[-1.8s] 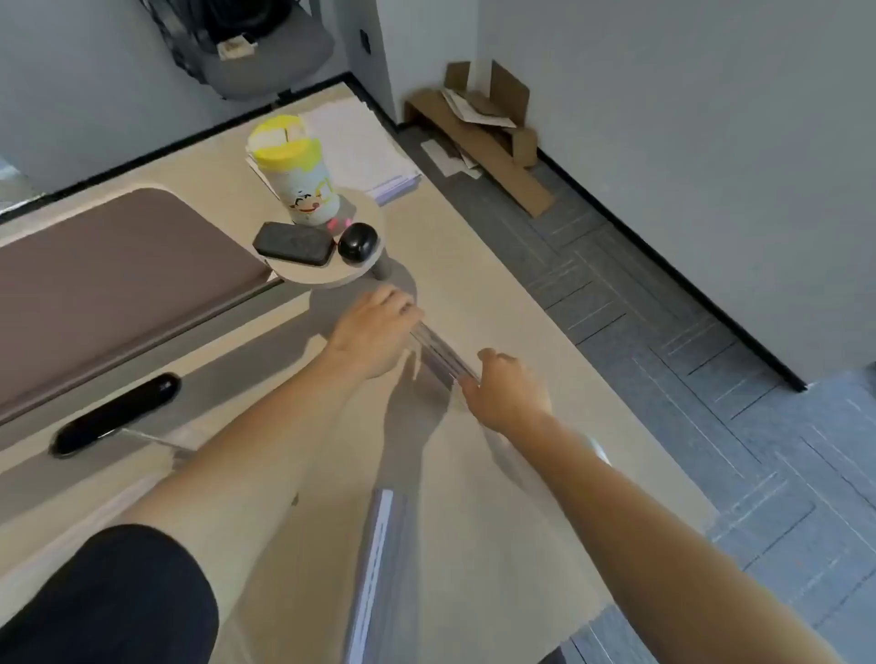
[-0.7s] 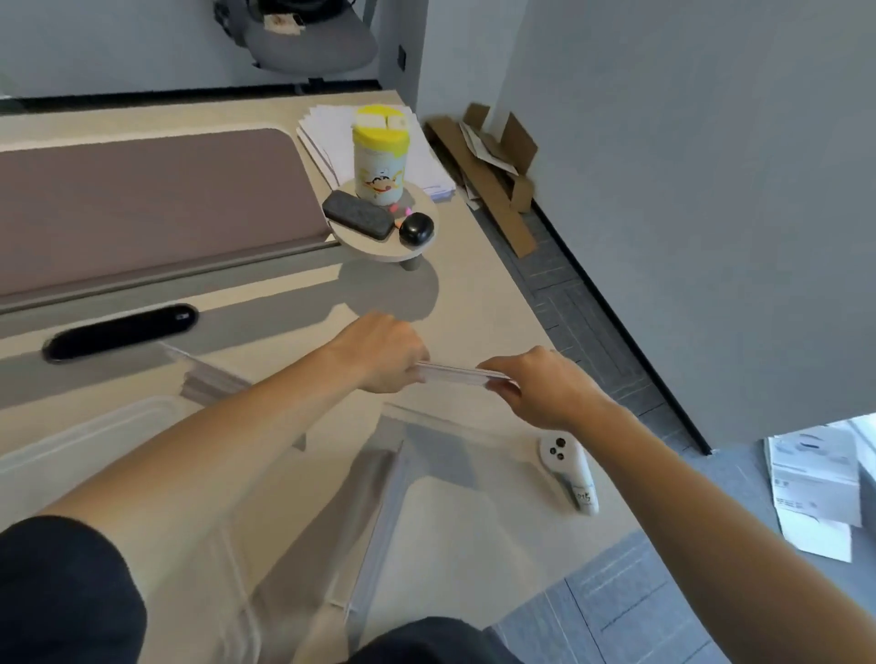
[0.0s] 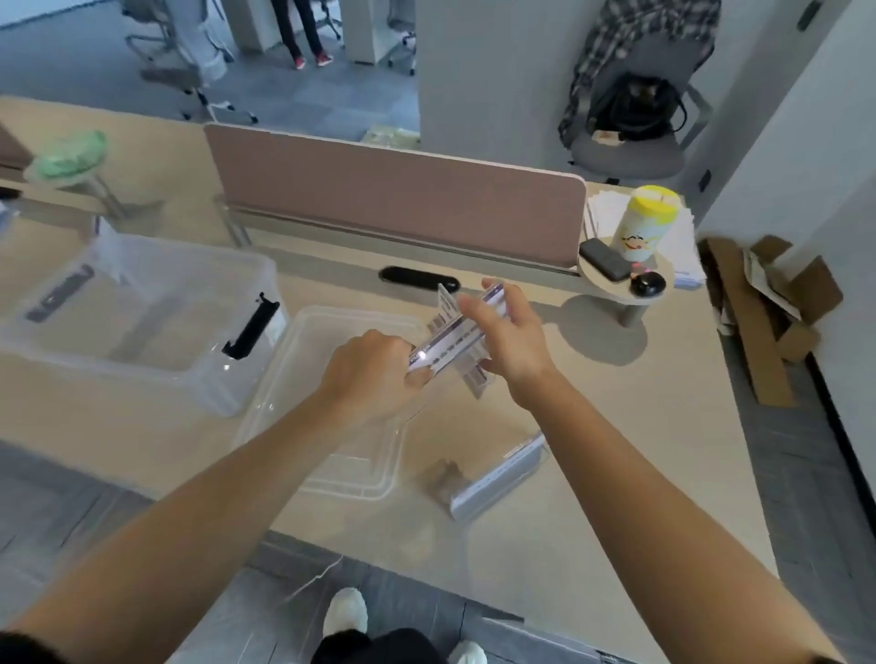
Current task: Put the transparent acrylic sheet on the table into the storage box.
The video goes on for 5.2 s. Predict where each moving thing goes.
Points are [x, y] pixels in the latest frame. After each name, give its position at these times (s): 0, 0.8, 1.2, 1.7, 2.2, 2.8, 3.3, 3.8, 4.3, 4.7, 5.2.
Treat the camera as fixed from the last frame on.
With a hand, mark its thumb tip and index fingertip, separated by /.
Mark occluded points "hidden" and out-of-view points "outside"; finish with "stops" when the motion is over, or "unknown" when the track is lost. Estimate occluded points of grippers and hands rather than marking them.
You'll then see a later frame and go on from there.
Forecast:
clear acrylic name card holder: [452, 340] [58, 311] [91, 269] [121, 291] [148, 315] [148, 323] [138, 322] [105, 314] [102, 315] [110, 317] [110, 317]
left hand: [432, 365]/[399, 380] [17, 348]/[58, 293] [83, 284]/[94, 253] [99, 308]/[120, 271] [121, 327]/[144, 288] [52, 273]/[59, 257] [55, 268]/[65, 254] [55, 269]/[66, 256] [56, 269]/[70, 258] [53, 271]/[67, 262] [127, 254]/[139, 250]
right hand: [462, 297]/[478, 284] [40, 237]/[72, 223] [93, 214]/[111, 219] [127, 261]/[133, 259] [152, 288]/[169, 280] [125, 311]/[168, 309] [114, 314]/[152, 303] [79, 305]/[118, 292] [70, 302]/[122, 297] [97, 300]/[129, 303] [187, 264]/[194, 274]

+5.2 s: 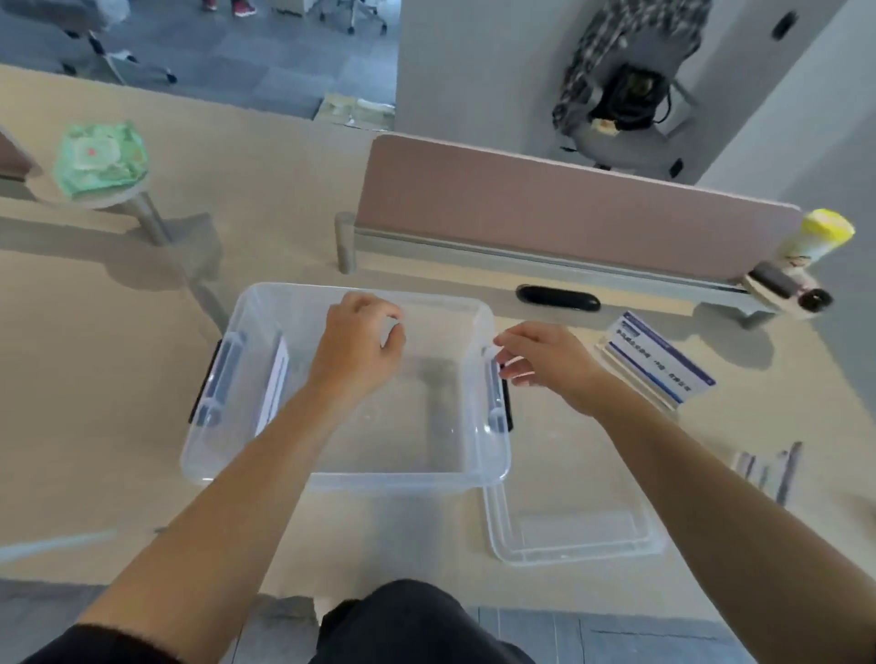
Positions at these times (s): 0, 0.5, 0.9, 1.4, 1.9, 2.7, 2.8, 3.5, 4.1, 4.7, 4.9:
clear acrylic name card holder: [773, 475] [773, 475] [773, 475] [768, 482] [766, 470] [705, 533] [677, 540] [429, 380] [352, 394] [351, 403] [356, 403]
left hand: [393, 331]/[398, 322] [697, 431]/[699, 436] [797, 471]/[780, 461] [795, 510]/[772, 491] [795, 500]/[778, 476] [829, 623]/[690, 533] [781, 624]/[669, 541] [492, 426]/[441, 376] [255, 378]/[248, 349] stops
right hand: [503, 344]/[498, 352] [847, 470]/[837, 477] outside/[864, 439] [799, 456]/[787, 438] [815, 450]/[782, 428] [768, 517]/[695, 454] [733, 533]/[663, 459] [421, 364]/[397, 311] [332, 358]/[346, 342] [332, 382]/[350, 355] [340, 378]/[358, 358]

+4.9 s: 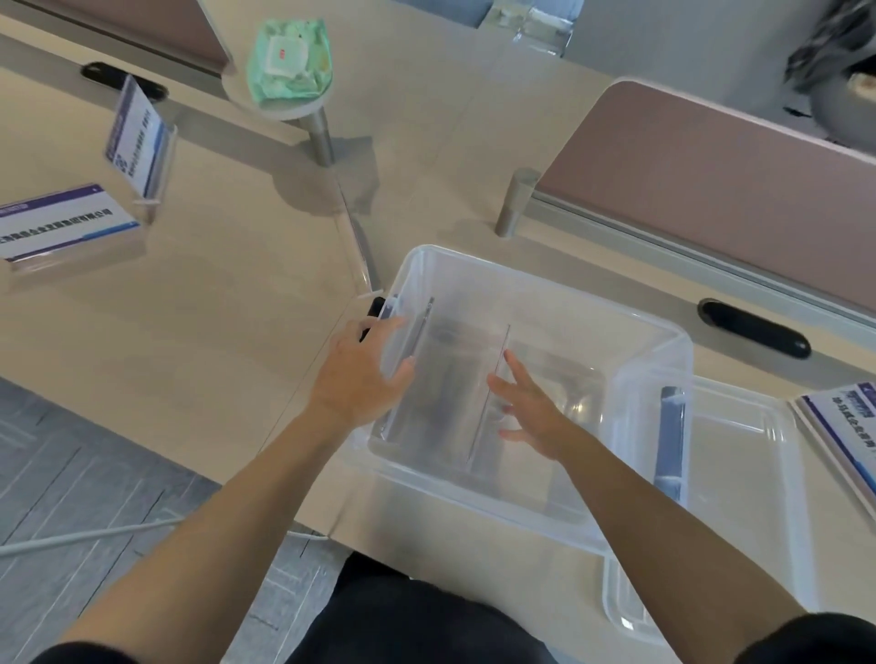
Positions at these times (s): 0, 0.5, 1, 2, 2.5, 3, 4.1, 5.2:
clear acrylic name card holder: [489, 397] [471, 391] [441, 381] [437, 379] [442, 373] stops
clear acrylic name card holder: [846, 438] [846, 438] [846, 438] [846, 438] [846, 438] [846, 438] outside [663, 395]
left hand: [408, 357]/[402, 315] [404, 354]/[400, 316] [403, 355]/[400, 318] [401, 362]/[396, 328] [584, 383]/[585, 370] outside outside [742, 568]/[638, 398]
right hand: [485, 373]/[502, 350] [471, 369]/[485, 350] [439, 356]/[454, 339] [445, 352]/[457, 342] [689, 421]/[684, 427] outside outside [801, 375]/[736, 257]

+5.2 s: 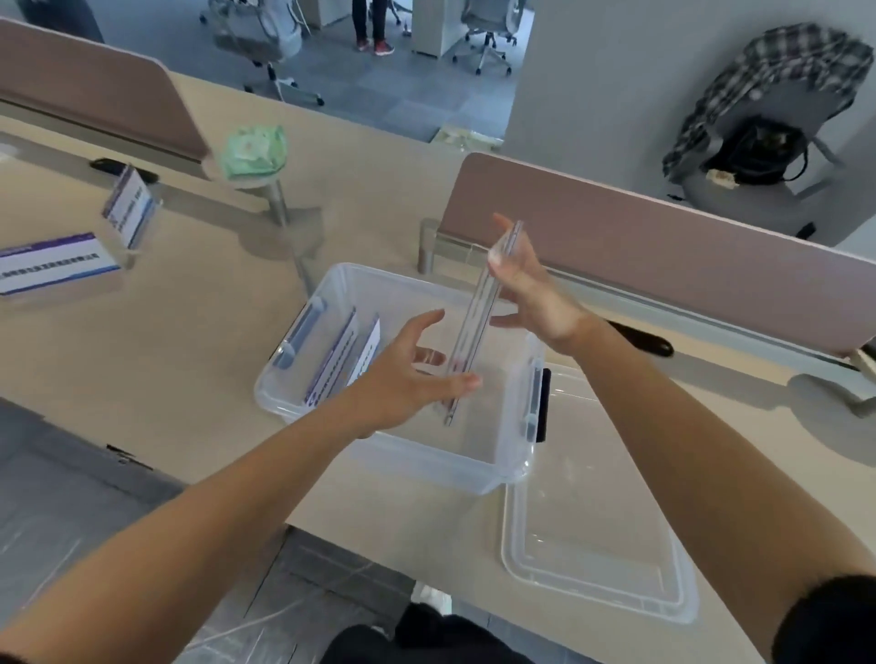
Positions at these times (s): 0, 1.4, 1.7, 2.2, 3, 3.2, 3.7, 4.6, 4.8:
clear acrylic name card holder: [479, 322] [405, 384] [401, 386] [394, 378] [387, 377] stops
left hand: [488, 383]/[450, 313] [337, 312]/[338, 287] [335, 311]/[338, 286] [334, 311]/[338, 288] [334, 310]/[339, 287] [334, 309]/[338, 286] [333, 308]/[338, 286] [292, 273]/[272, 271] [323, 281]/[284, 269]
right hand: [480, 249]/[487, 219] [393, 346]/[413, 334] [399, 347]/[417, 341] [385, 361]/[402, 360] [377, 360]/[394, 359] [376, 360]/[394, 358] [376, 363]/[393, 356] [289, 220]/[299, 228] [278, 221]/[280, 221]

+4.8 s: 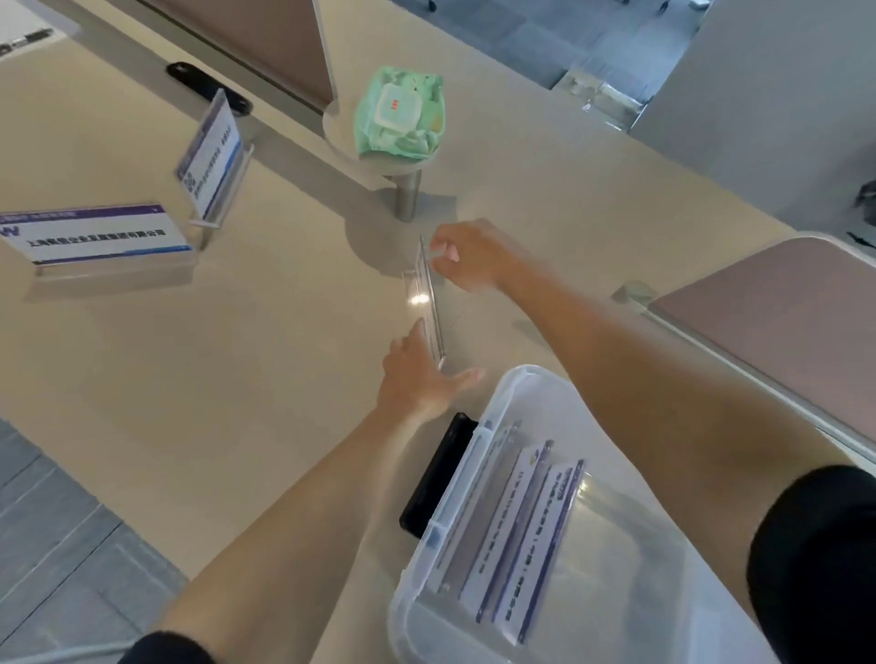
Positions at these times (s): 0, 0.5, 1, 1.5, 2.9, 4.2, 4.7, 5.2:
clear acrylic name card holder: [428, 301] [427, 295] [481, 250] [834, 418] [598, 575] [585, 567] stops
left hand: [482, 369]/[418, 320] [438, 342]/[426, 326] [467, 324]/[462, 329] [778, 555]/[743, 568] outside/[574, 614] [491, 476]/[501, 422] stops
right hand: [434, 260]/[431, 252] [428, 245]/[427, 240] [464, 160]/[480, 156] outside [600, 520]/[600, 477] [587, 611]/[583, 545] [578, 603]/[576, 539] [583, 605]/[576, 537]

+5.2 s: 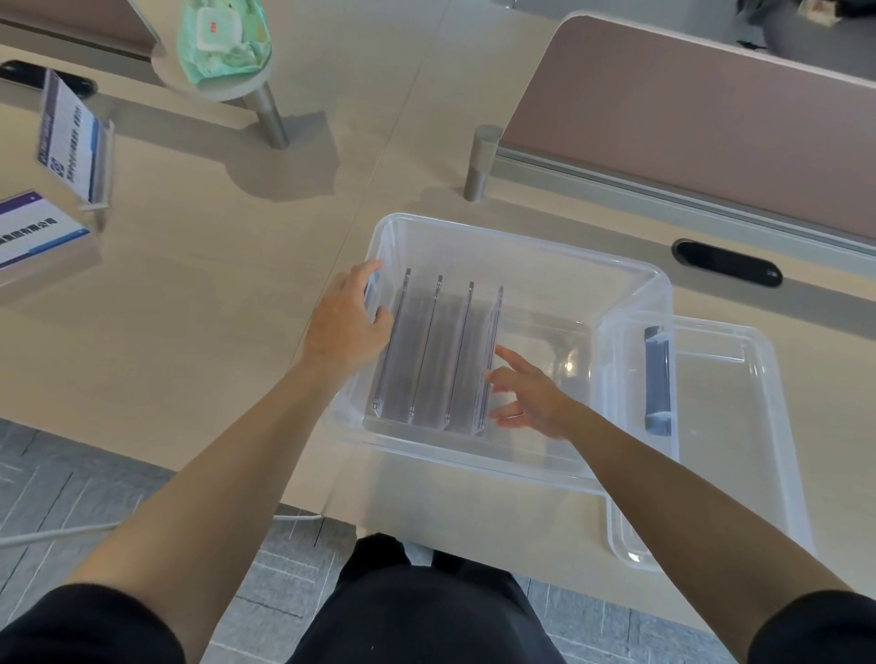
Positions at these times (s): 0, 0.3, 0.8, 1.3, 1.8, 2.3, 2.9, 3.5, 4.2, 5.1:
clear acrylic name card holder with W logo: [34, 230] [34, 230] [34, 230] [34, 230] [28, 247] [36, 243] [164, 200] [417, 282] [569, 276] [557, 379]
left hand: [379, 305]/[377, 263] [384, 299]/[377, 267] [69, 327]/[92, 337] outside outside outside [35, 214]/[30, 251] [377, 363]/[386, 198] [627, 333]/[570, 244] [602, 429]/[555, 359]
right hand: [481, 377]/[485, 347] [486, 359]/[496, 352] [185, 271]/[220, 276] outside [18, 208]/[35, 195] [29, 205]/[40, 209] [185, 157]/[191, 165] [417, 205]/[429, 200] [620, 214]/[622, 147] [589, 324]/[586, 331]

